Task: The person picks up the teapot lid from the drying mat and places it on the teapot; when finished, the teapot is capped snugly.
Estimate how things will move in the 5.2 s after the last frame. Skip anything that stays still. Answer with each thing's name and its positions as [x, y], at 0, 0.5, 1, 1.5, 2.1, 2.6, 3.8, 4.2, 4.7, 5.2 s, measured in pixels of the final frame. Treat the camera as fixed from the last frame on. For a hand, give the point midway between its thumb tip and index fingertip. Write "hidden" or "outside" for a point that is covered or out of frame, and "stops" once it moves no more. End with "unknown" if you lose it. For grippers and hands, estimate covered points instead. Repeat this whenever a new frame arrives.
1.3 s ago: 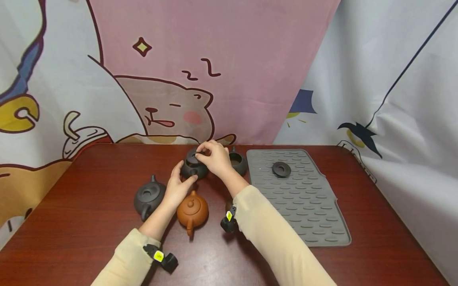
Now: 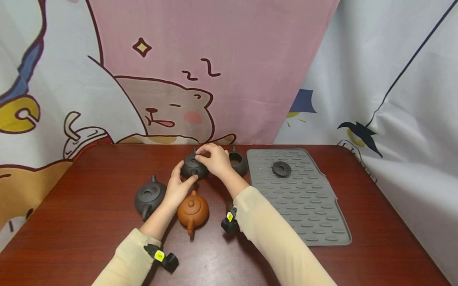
left hand: [194, 167] [194, 168] [194, 168] [194, 168] [194, 168] [194, 160] [237, 159] [235, 160] [233, 163] [233, 164]
right hand: [200, 155] [205, 151] [221, 155] [246, 159] [276, 155] [288, 156] [287, 165] stops

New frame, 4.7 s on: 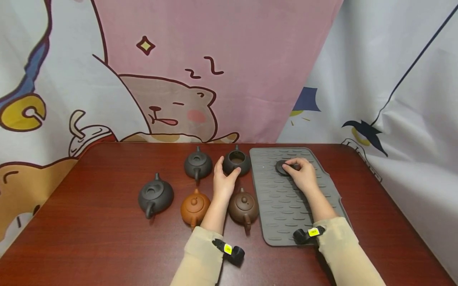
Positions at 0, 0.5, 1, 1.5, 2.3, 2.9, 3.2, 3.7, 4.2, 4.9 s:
dark round teapot lid: [284, 167] [285, 165] [280, 161] [269, 156] [245, 150] [239, 155] stops
right hand: [290, 164] [290, 162] [287, 158] [275, 153] [250, 147] [244, 150] [243, 151] [241, 153] [242, 153] [259, 148]

